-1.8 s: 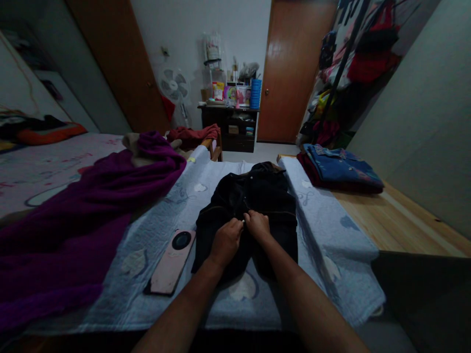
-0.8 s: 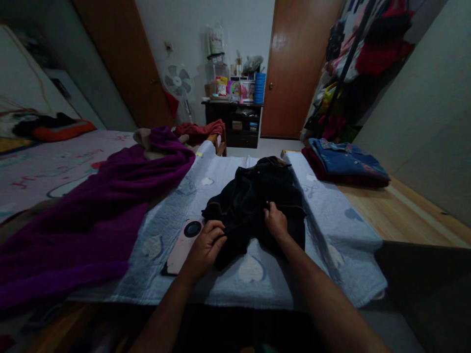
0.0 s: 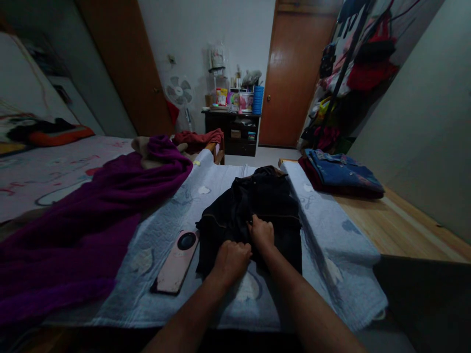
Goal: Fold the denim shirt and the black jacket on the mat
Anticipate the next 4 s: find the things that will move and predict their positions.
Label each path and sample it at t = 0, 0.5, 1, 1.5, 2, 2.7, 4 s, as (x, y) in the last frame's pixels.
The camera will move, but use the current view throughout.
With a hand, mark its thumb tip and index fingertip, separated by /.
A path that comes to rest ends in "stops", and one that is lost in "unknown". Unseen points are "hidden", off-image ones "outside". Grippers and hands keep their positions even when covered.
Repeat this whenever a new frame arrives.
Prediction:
black jacket: (252, 216) (253, 213) (256, 218) (253, 218) (262, 217) (261, 223) (257, 220)
left hand: (249, 253)/(246, 255) (253, 257)/(248, 257) (215, 213)/(209, 199) unknown
right hand: (249, 223)/(253, 222) (255, 220)/(255, 216) (294, 247)/(292, 243) (282, 202)/(281, 191) (267, 192)/(276, 180) (284, 192)/(281, 185) unknown

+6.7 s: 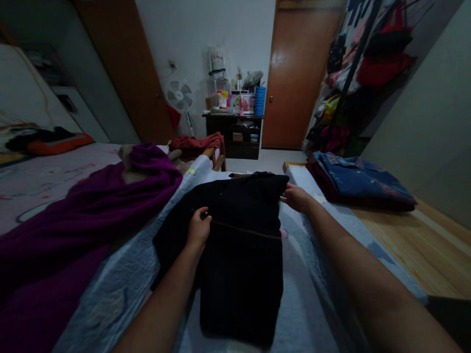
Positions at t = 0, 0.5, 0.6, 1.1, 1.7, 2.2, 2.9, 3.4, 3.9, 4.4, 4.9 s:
black jacket: (237, 240) (238, 242) (238, 241) (240, 240) (243, 236) (248, 236) (248, 236) (248, 235) (247, 237) (250, 238) (245, 239)
left hand: (209, 217)/(208, 208) (220, 226)/(219, 214) (219, 225)/(219, 213) (217, 206)/(206, 192) (204, 196)/(204, 194) (213, 211)/(209, 197) (212, 279)/(225, 242) (199, 277)/(221, 246) (214, 260)/(226, 247) (212, 275)/(230, 243) (223, 290)/(229, 278)

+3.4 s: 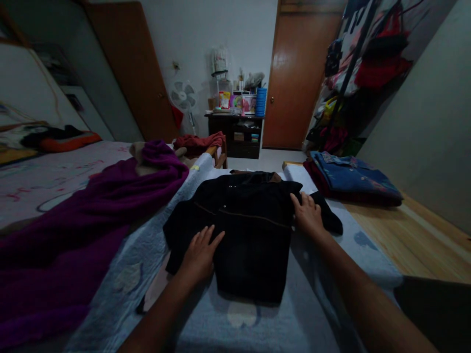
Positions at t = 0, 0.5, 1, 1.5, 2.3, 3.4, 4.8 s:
left hand: (203, 258)/(222, 233) (216, 244)/(227, 234) (215, 254)/(231, 228) (224, 268)/(229, 259) (209, 264)/(216, 259) (201, 325)/(209, 299) (244, 241)/(252, 233)
right hand: (296, 212)/(291, 195) (310, 194)/(310, 180) (268, 240)/(266, 226) (228, 285)/(235, 243) (287, 248)/(287, 232) (236, 267)/(225, 257) (271, 271)/(261, 258)

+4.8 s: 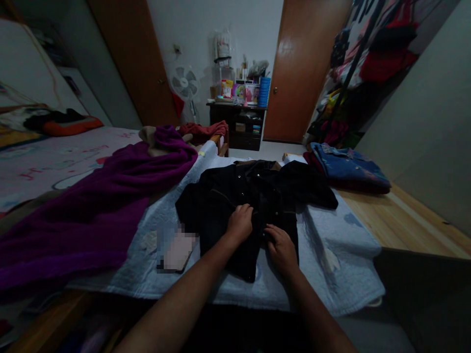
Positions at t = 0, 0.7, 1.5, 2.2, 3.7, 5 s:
left hand: (248, 216)/(254, 211) (239, 187)/(243, 186) (263, 260)/(266, 235) (245, 246)/(250, 240) (254, 241)/(252, 242) (257, 243)/(260, 243)
right hand: (271, 241)/(263, 231) (273, 245)/(263, 238) (269, 250)/(261, 242) (263, 243)/(260, 241) (262, 250)/(257, 248) (264, 247)/(261, 247)

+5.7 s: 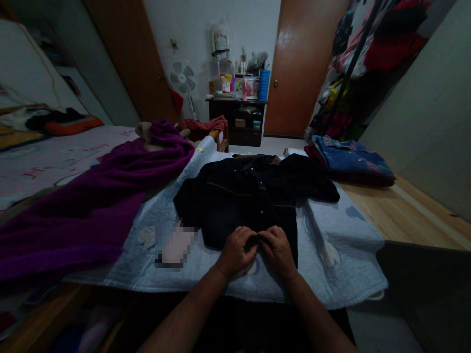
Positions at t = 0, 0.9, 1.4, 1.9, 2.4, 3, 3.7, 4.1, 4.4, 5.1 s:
left hand: (255, 245)/(258, 239) (257, 249)/(258, 248) (257, 251)/(257, 252) (261, 236)/(258, 236) (253, 207)/(248, 216) (255, 207)/(251, 212) (256, 211)/(251, 215) (253, 210)/(254, 214) (251, 212)/(253, 216) (248, 209)/(254, 208)
right hand: (262, 239)/(257, 235) (270, 237)/(262, 238) (270, 234)/(263, 236) (260, 212)/(263, 210) (258, 207)/(259, 211) (257, 210)/(259, 212) (259, 211)/(260, 212) (259, 211)/(260, 214) (253, 212)/(258, 216) (252, 212)/(255, 215)

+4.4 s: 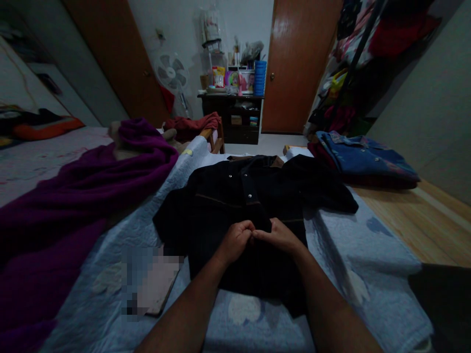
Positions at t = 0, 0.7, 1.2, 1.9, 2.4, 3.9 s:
left hand: (251, 234)/(254, 239) (248, 229)/(254, 227) (244, 225)/(251, 223) (246, 219)/(248, 212) (248, 217)/(250, 211) (249, 200)/(250, 201)
right hand: (254, 235)/(260, 238) (252, 233)/(257, 236) (254, 231)/(258, 236) (254, 228)/(259, 237) (260, 195)/(265, 184) (254, 198)/(260, 198)

